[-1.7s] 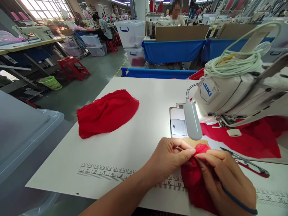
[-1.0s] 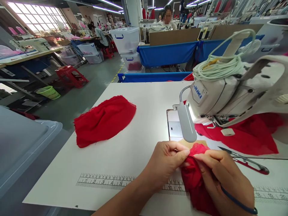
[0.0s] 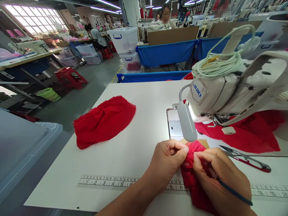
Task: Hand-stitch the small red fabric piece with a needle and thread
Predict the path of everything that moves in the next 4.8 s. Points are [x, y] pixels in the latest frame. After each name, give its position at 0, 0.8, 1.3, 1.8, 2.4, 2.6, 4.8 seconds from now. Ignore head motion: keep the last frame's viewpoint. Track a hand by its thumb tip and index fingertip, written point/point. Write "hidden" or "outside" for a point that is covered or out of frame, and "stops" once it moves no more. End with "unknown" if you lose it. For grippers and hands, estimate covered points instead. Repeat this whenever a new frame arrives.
small red fabric piece: [194, 174] [197, 176] [201, 179] [200, 178] [199, 179] [199, 179] [193, 175]
needle tool with blue cord: [216, 176] [219, 172] [234, 191] [235, 192] [234, 192] [234, 190] hidden
left hand: [192, 149]/[191, 156] [200, 153]/[193, 153] [195, 154]/[191, 154] [195, 154]/[192, 155] [197, 156]/[193, 155] [197, 155]/[193, 156] [190, 149]/[190, 160]
right hand: [197, 157]/[196, 160] [200, 158]/[201, 156] [213, 168]/[195, 148] [215, 171]/[195, 150] [213, 171]/[195, 153] [212, 170]/[194, 152] unknown

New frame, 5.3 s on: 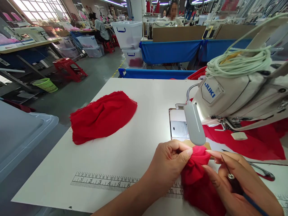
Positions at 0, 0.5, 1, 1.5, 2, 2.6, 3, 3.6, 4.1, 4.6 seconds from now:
small red fabric piece: [199, 180] [209, 182] [205, 184] [203, 178] [201, 168] [203, 167] [206, 169] [202, 164] [200, 165] [199, 165]
needle tool with blue cord: [234, 181] [240, 181] [238, 186] [226, 174] [225, 171] [226, 171] [244, 185] [226, 177] [225, 175] [218, 166]
left hand: [196, 151]/[196, 162] [200, 163]/[196, 153] [198, 151]/[197, 166] [183, 138]/[191, 147] [190, 143]/[195, 146] [193, 143]/[194, 148] [200, 147]/[197, 153] [199, 146]/[204, 157] [197, 145]/[205, 158] [207, 156]/[203, 165]
right hand: [210, 166]/[210, 153] [217, 164]/[213, 162] [211, 165]/[208, 158] [208, 157]/[200, 147] [212, 155]/[201, 150] [213, 154]/[204, 150] [216, 158]/[210, 152] [203, 158]/[196, 158] [205, 156]/[200, 159] [208, 152]/[204, 160]

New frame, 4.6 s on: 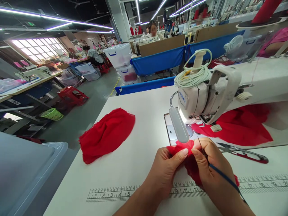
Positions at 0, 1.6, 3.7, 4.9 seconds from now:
small red fabric piece: [190, 160] [197, 165] [197, 162] [195, 168]
needle tool with blue cord: [206, 157] [252, 183] [241, 189] [216, 160]
red and black thread snips: [244, 153] [217, 163] [255, 163] [255, 163]
left hand: [193, 150]/[193, 159] [179, 141]/[183, 146] [179, 142]/[184, 148] [188, 153]/[184, 146]
right hand: [196, 147]/[195, 155] [216, 172]/[204, 157] [218, 180]/[210, 166] [195, 148]/[190, 149]

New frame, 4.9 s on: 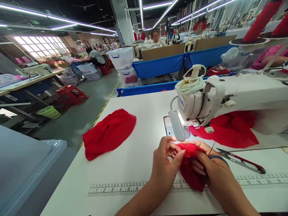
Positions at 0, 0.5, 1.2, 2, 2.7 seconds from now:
needle tool with blue cord: [208, 158] [211, 156] [207, 156] [202, 154] [201, 154]
left hand: [184, 151]/[181, 145] [195, 158]/[190, 160] [184, 144]/[185, 154] [181, 144]/[178, 158] [181, 145]/[175, 158]
right hand: [191, 146]/[187, 149] [192, 145]/[193, 142] [189, 144]/[185, 146] [186, 146]/[185, 152] [182, 149]/[183, 154]

